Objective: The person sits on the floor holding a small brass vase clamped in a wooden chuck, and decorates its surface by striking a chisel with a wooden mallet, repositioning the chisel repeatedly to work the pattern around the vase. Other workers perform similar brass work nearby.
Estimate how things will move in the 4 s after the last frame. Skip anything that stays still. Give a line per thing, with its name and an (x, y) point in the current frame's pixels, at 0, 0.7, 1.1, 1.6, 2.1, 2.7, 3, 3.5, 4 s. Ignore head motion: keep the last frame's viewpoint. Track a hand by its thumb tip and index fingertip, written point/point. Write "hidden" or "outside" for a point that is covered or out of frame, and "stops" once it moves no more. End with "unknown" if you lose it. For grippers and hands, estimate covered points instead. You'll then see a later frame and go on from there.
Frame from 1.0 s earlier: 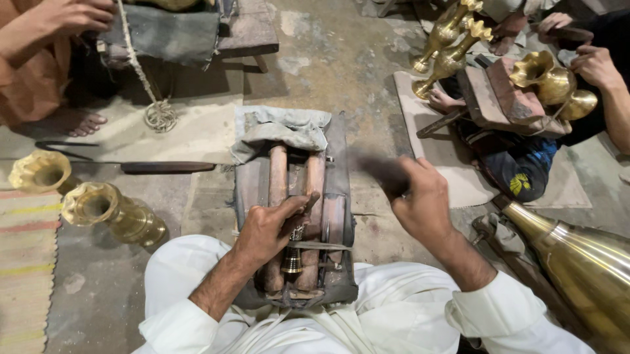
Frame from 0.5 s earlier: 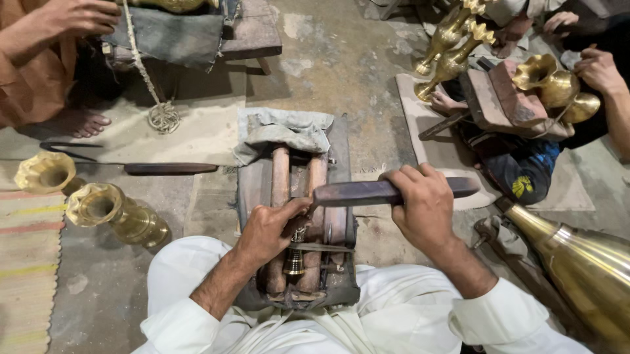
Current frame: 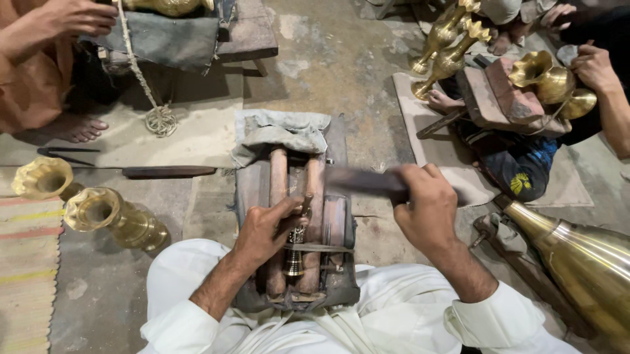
dark wooden mallet stick: (394, 186) (333, 202) (314, 195) (343, 210) (351, 182) (361, 176) (372, 174) (372, 163) (386, 169)
small metal chisel: (303, 208) (257, 201) (249, 212) (279, 200) (284, 212) (288, 208) stops
left hand: (301, 223)/(302, 199) (270, 216)/(262, 195) (263, 231)/(256, 209) (294, 220)/(285, 200) (294, 220)/(284, 208) (293, 222)/(288, 206) (290, 223)/(287, 201) stops
right hand: (400, 197)/(394, 172) (318, 219)/(329, 204) (297, 217)/(309, 213) (327, 228)/(327, 210) (358, 194)/(345, 165) (363, 187)/(348, 159) (371, 180)/(346, 155) (384, 173)/(361, 155) (380, 175)/(362, 155)

